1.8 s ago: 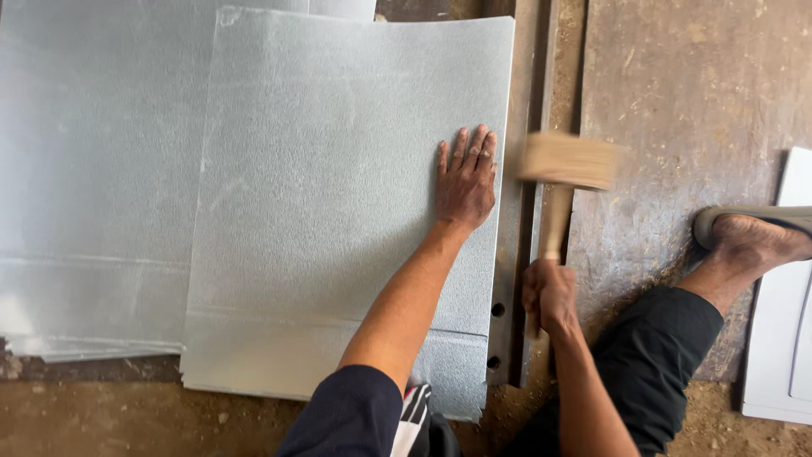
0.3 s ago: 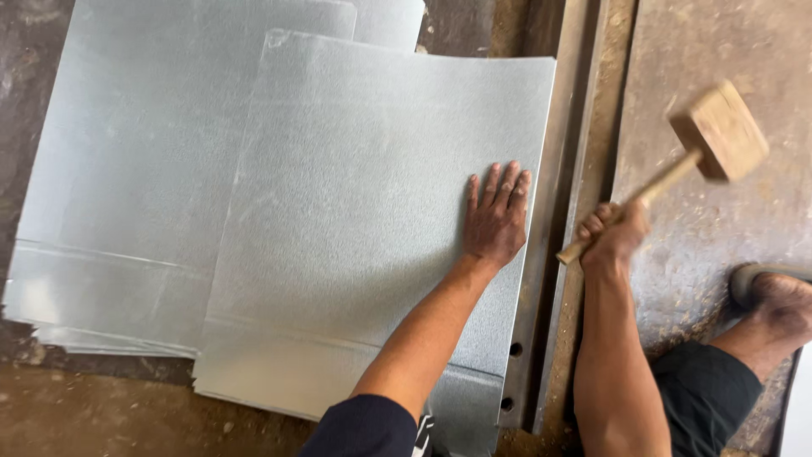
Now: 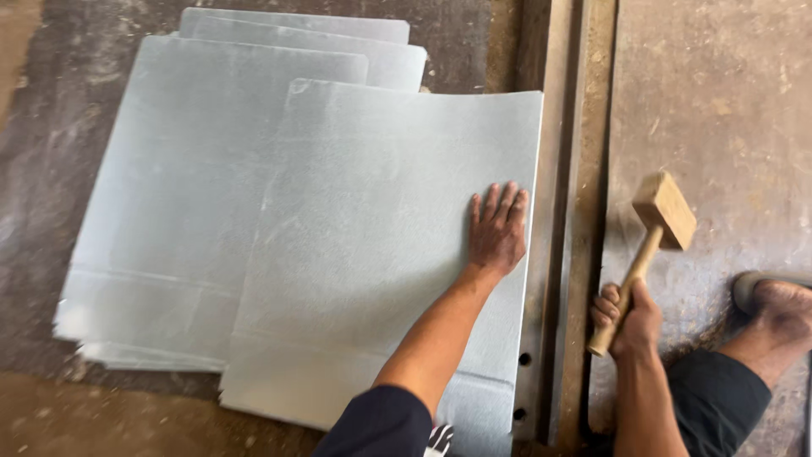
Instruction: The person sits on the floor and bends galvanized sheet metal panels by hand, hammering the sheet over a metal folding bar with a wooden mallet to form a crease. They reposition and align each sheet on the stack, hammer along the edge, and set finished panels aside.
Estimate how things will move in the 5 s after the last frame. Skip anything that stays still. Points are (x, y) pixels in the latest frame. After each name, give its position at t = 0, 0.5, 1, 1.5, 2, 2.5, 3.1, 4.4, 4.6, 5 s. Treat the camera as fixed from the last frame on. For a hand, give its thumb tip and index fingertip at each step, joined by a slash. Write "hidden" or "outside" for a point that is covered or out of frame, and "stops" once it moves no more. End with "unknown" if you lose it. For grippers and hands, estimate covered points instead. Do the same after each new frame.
wooden mallet: (658, 226) (646, 286) (646, 286) (646, 286) (646, 286) (646, 286) (645, 286) (552, 437) outside (580, 438)
galvanized metal sheet: (391, 260) (406, 260) (398, 269) (513, 208) (393, 257) (371, 232) (367, 218) (378, 227) stops
left hand: (522, 213)/(525, 188) (375, 419)/(382, 424) (349, 408)/(352, 411) (366, 293)/(363, 293) (207, 282)/(194, 279) (406, 252)/(399, 228) (520, 264)/(530, 238) (502, 264)/(512, 255) stops
right hand: (643, 273)/(618, 288) (510, 313)/(522, 336) (512, 296)/(528, 330) (525, 319)/(520, 355) (563, 339)/(561, 370) (515, 326)/(516, 356) (595, 325)/(611, 330) outside outside outside

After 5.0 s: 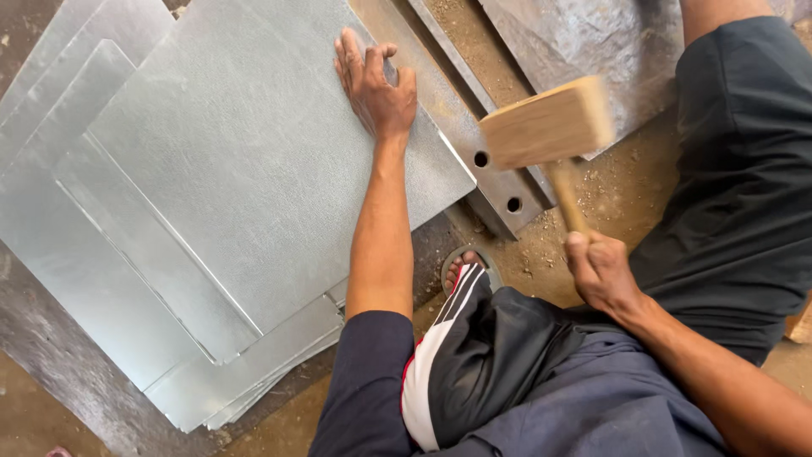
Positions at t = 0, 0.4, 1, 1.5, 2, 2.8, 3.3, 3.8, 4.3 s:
wooden mallet: (549, 142) (657, 94) (539, 142) (518, 140) outside outside outside outside outside
galvanized metal sheet: (260, 150) (263, 147) (264, 149) (257, 153) (247, 164) (241, 154) stops
left hand: (395, 69)/(392, 50) (396, 70)/(392, 54) (396, 71)/(392, 54) (401, 46)/(352, 17) (387, 36)/(352, 8) (384, 37)/(356, 9) stops
right hand: (572, 236)/(572, 260) (581, 215)/(571, 251) (573, 220)/(575, 255) (559, 213)/(572, 249) (442, 15)/(464, 44) outside outside outside outside

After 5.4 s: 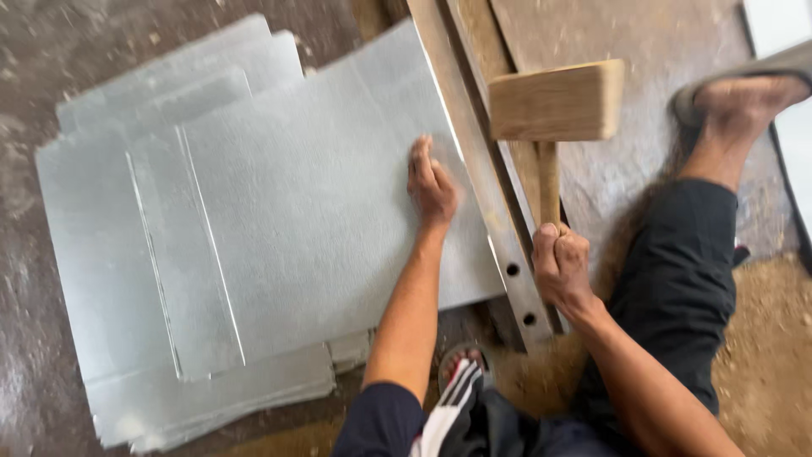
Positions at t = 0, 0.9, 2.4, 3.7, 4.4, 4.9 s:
wooden mallet: (552, 122) (536, 246) (494, 102) (495, 22) (548, 47) (564, 77)
left hand: (429, 162)/(426, 138) (432, 167)/(434, 146) (458, 154)/(438, 133) (468, 160)/(438, 121) (471, 160)/(438, 120) (460, 146)/(436, 121)
right hand: (547, 220)/(542, 251) (559, 332)/(561, 354) (512, 184)/(511, 215) (502, 105)/(503, 125) (533, 127)/(529, 143) (547, 151)/(540, 171)

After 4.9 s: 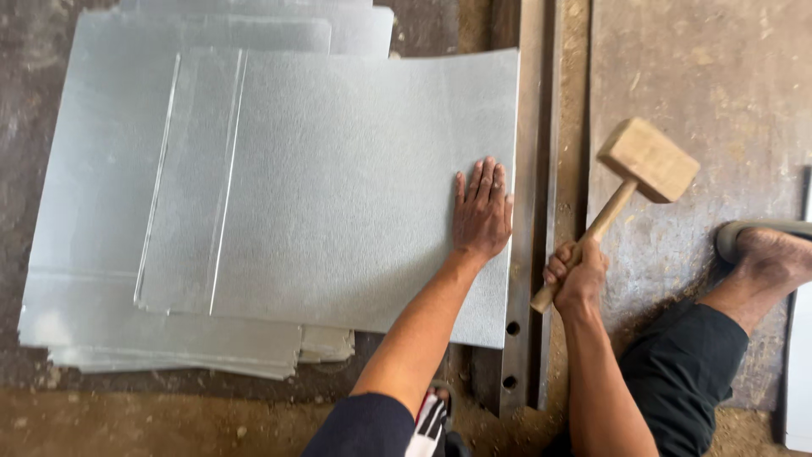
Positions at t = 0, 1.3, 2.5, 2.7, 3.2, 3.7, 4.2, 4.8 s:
wooden mallet: (638, 175) (662, 259) (616, 296) (575, 295) (560, 328) (575, 341) (604, 312) (604, 312)
galvanized metal sheet: (336, 188) (332, 185) (331, 187) (334, 185) (336, 190) (332, 194) (350, 201) (379, 229)
left hand: (511, 196)/(498, 163) (496, 191)/(496, 165) (495, 199)/(497, 172) (494, 196)/(498, 169) (495, 196)/(499, 170) (494, 200)/(497, 171) (405, 363)/(420, 357) (375, 342)/(391, 351)
right hand: (591, 236)/(577, 251) (606, 321)/(578, 335) (586, 374)/(562, 397) (554, 378)/(544, 401) (552, 417)/(542, 441) (560, 425)/(553, 456) (559, 324)/(554, 325) (520, 299)/(532, 331)

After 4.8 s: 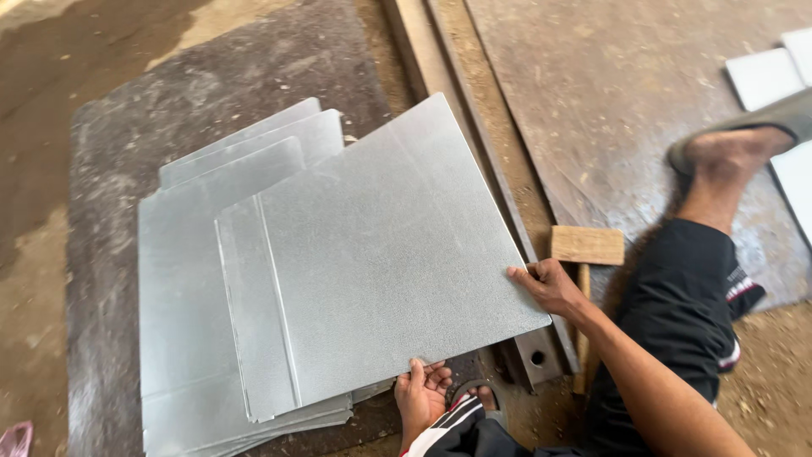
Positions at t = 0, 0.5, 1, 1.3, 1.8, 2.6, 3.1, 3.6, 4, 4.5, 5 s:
wooden mallet: (586, 256) (586, 256) (586, 256) (586, 256) (586, 256) (585, 269) (546, 307) (655, 344) (651, 337) (666, 314) (584, 305)
galvanized metal sheet: (374, 260) (472, 185) (419, 227) (384, 236) (367, 211) (367, 223) stops
left hand: (411, 357)/(429, 362) (363, 262)/(370, 267) (309, 292)/(312, 294) (264, 300)/(257, 299) (471, 221)/(451, 200) (474, 217)/(476, 202) (471, 224)/(474, 209) stops
right hand: (509, 273)/(534, 297) (488, 350)/(495, 358) (568, 268)/(575, 282) (520, 289)/(529, 319) (483, 258)/(500, 281) (570, 331)/(584, 335) (563, 390)/(568, 407) (588, 404)/(582, 413) (580, 394)/(575, 413) (594, 384)/(581, 402) (587, 384)/(578, 414)

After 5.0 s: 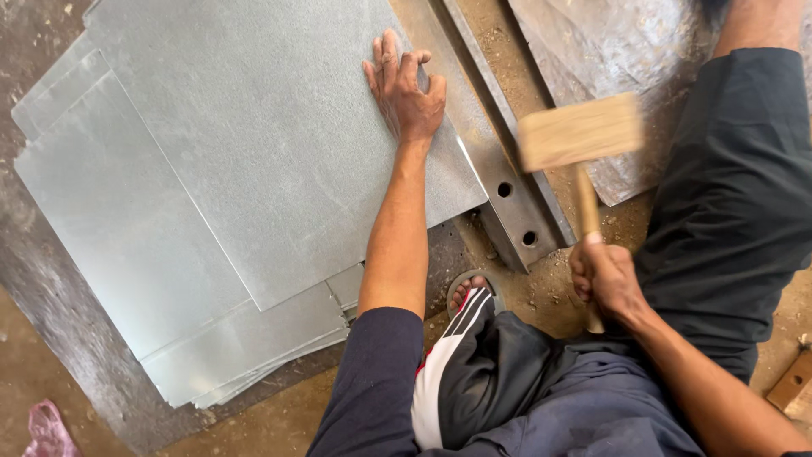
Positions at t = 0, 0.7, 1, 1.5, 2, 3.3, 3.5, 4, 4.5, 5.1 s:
wooden mallet: (580, 152) (532, 141) (514, 83) outside outside outside outside outside outside (513, 20)
galvanized metal sheet: (285, 108) (288, 105) (302, 129) (301, 120) (291, 114) (290, 109) (290, 108) (293, 107) (294, 113) (299, 122)
left hand: (429, 80)/(428, 59) (430, 64)/(392, 26) (448, 88)/(409, 52) (433, 63)/(385, 27) (436, 66)/(388, 32) (434, 66)/(390, 33) (434, 64)/(391, 31) (433, 63)/(391, 29) (432, 55)/(391, 34) (400, 99)/(377, 69)
right hand: (586, 243)/(578, 275) (561, 208)/(566, 243) (541, 154)/(546, 192) (495, 52)/(498, 93) (496, 43)/(505, 87) (489, 48)/(494, 93) (490, 56)/(504, 95) (512, 18)/(501, 63) (529, 36)/(519, 80) (535, 134)/(539, 174)

